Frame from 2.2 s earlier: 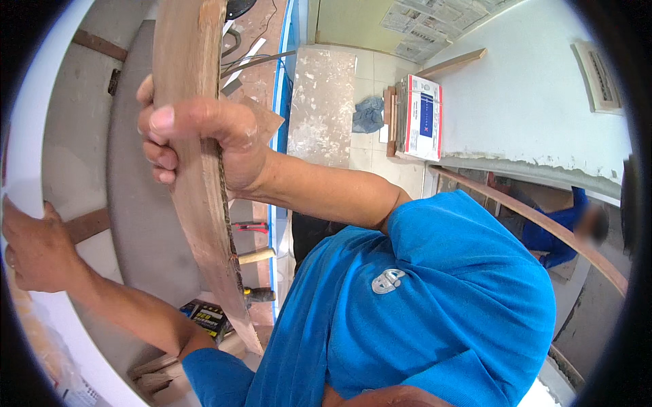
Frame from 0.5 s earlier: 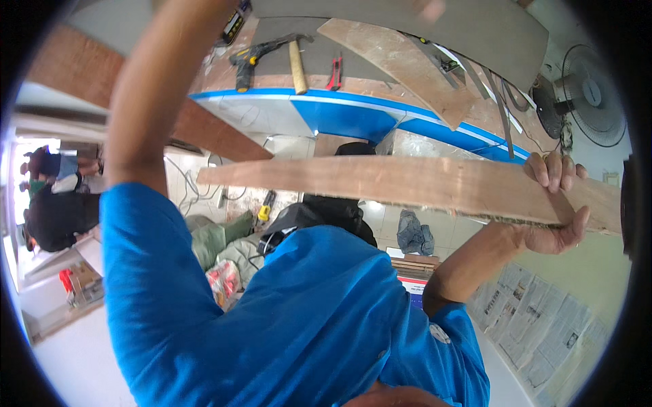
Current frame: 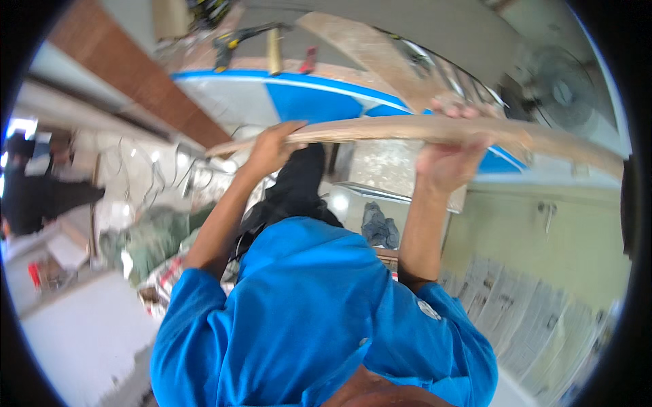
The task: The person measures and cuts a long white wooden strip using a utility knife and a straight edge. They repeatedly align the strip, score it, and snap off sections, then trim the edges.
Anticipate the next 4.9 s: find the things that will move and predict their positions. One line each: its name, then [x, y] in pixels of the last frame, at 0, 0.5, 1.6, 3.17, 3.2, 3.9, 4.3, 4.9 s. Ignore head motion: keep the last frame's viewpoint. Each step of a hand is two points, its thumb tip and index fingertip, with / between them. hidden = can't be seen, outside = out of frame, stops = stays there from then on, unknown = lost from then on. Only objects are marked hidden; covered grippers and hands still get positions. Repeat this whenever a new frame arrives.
long wooden strip with white laminate: [392, 128] [437, 182] [410, 103] [412, 212] [415, 211] [465, 154] [475, 166] [480, 171]
thin plywood offcut: [372, 53] [372, 53] [372, 53] [372, 53] [372, 53] [372, 53] [377, 72] [355, 80]
left hand: [302, 147]/[302, 125] [294, 175]/[299, 163] [304, 144]/[312, 118] [304, 160]/[311, 156] [304, 158]/[312, 157] [401, 103]/[397, 108] [393, 110]/[391, 115] [345, 111]/[345, 115]
right hand: [493, 149]/[481, 99] [517, 210]/[527, 169] [404, 129]/[455, 99] [494, 250]/[503, 180] [494, 250]/[504, 181] [477, 185]/[486, 136] [484, 193]/[496, 160] [479, 200]/[494, 166]

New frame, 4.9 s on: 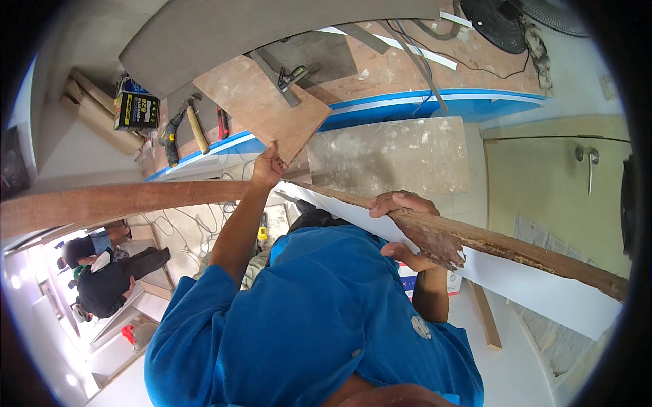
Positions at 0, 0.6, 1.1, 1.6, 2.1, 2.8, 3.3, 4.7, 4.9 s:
long wooden strip with white laminate: [367, 216] [350, 213] [345, 190] [344, 182] [340, 185] [344, 176] [363, 153] [315, 143] [285, 152]
thin plywood offcut: [263, 105] [285, 83] [289, 88] stops
metal file with black and yellow handle: hidden hidden hidden [315, 26] [315, 26] [322, 33] [317, 38] [239, 123] [240, 193]
left hand: [271, 142]/[276, 142] [321, 96]/[315, 97] [301, 46]/[293, 44] [296, 41]/[290, 37] [292, 35]/[281, 32] [314, 33]/[315, 30] [318, 37]/[317, 32] [251, 156]/[258, 136] [261, 217]/[257, 200]
right hand: [378, 259]/[397, 194] [379, 253]/[398, 195] [382, 241]/[406, 186] [376, 234]/[395, 178] [367, 227]/[385, 175] [370, 203]/[394, 153] [389, 173]/[413, 118] [383, 108]/[368, 66] [387, 106]/[350, 46]

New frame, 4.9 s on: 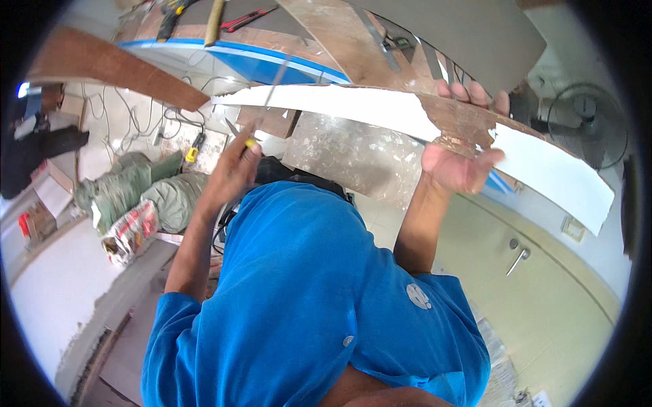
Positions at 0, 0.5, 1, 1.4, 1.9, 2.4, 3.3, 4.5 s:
long wooden strip with white laminate: [372, 104] [305, 130] [280, 201] [255, 217] [251, 208] [212, 182] [245, 138] [140, 159]
metal file with black and yellow handle: [265, 106] [231, 128] [205, 196] [233, 180] [187, 176] [178, 139] [197, 156] [155, 176]
left hand: [263, 144]/[260, 121] [243, 146]/[250, 118] [207, 225]/[212, 193] [227, 202]/[235, 171] [204, 187]/[207, 154] [193, 156]/[192, 136] [214, 194]/[212, 164] [183, 216]/[179, 190]
right hand: [508, 159]/[501, 95] [471, 201]/[501, 135] [429, 381]/[483, 377] [387, 396]/outside [397, 388]/[428, 393] outside unknown

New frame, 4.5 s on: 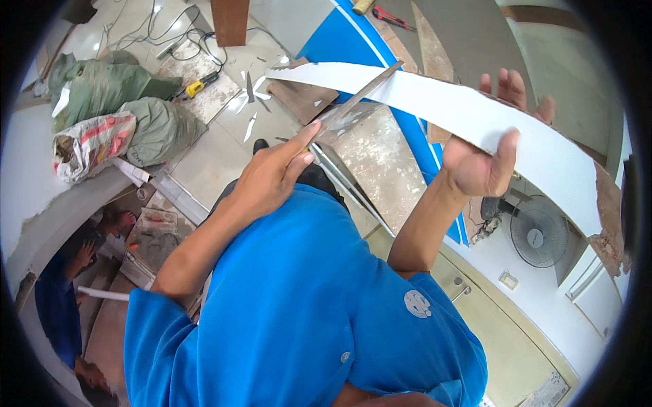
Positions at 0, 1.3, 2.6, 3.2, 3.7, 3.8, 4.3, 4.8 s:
long wooden strip with white laminate: [458, 110] [466, 124] [444, 111] [431, 61] [435, 59] [420, 67] [360, 74] [346, 68]
metal file with black and yellow handle: [354, 100] [366, 91] [324, 90] [323, 71] [311, 82] [302, 91] [278, 101] [273, 88]
left hand: [307, 157]/[315, 126] [353, 117]/[361, 91] [299, 129]/[303, 103] [301, 107]/[305, 88] [289, 119]/[293, 107] [283, 135]/[285, 110] [277, 136]/[273, 108] [270, 128]/[264, 110]
right hand: [529, 148]/[536, 102] [525, 152]/[522, 121] [462, 115]/[460, 70] [458, 67]/[450, 32] [490, 75]/[483, 33] [486, 84]/[474, 38] [420, 87]/[393, 39] [386, 82]/[349, 32]

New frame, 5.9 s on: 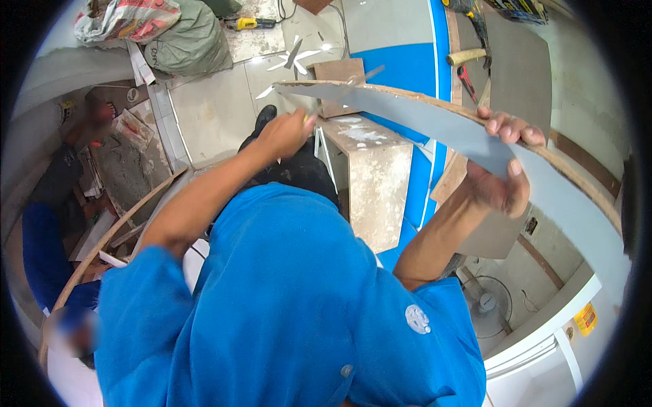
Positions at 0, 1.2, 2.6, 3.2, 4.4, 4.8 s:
long wooden strip with white laminate: [479, 140] [443, 116] [418, 99] [421, 98] [425, 92] [435, 101]
metal file with black and yellow handle: [341, 93] [311, 102] [300, 97] [310, 99] [318, 92] [318, 103]
left hand: [325, 115]/[309, 117] [292, 118]/[286, 123] [286, 109]/[282, 121] [294, 113]/[289, 122] [300, 114]/[293, 124] [301, 120]/[293, 129]
right hand: [524, 170]/[536, 123] [436, 106]/[444, 76] [430, 104]/[425, 77] [427, 104]/[423, 79] [428, 100]/[425, 75] [435, 100]/[434, 76]

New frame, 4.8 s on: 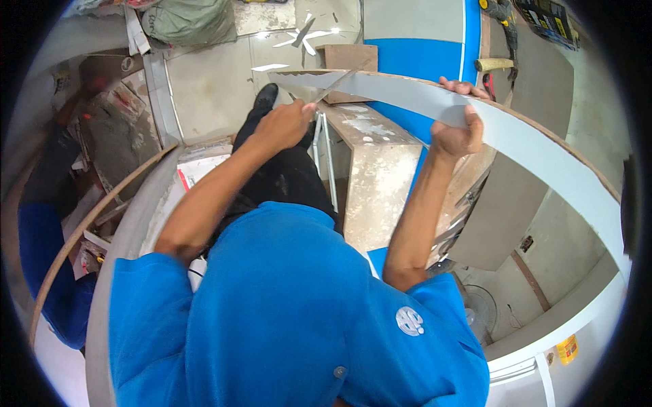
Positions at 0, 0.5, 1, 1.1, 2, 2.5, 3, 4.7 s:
long wooden strip with white laminate: [471, 114] [467, 127] [563, 155] [598, 178] [615, 254] [620, 233] [618, 229] [494, 66]
metal file with black and yellow handle: [328, 91] [344, 98] [322, 89] [363, 95] [503, 113] [476, 51] hidden hidden
left hand: [308, 108]/[297, 117] [303, 126]/[291, 135] [304, 115]/[293, 122] [336, 124]/[320, 123] [444, 149]/[460, 120] [436, 113]/[436, 85] unknown
right hand: [470, 113]/[474, 85] [455, 126]/[461, 94] [566, 200]/[580, 143] [606, 219]/[612, 163] unknown

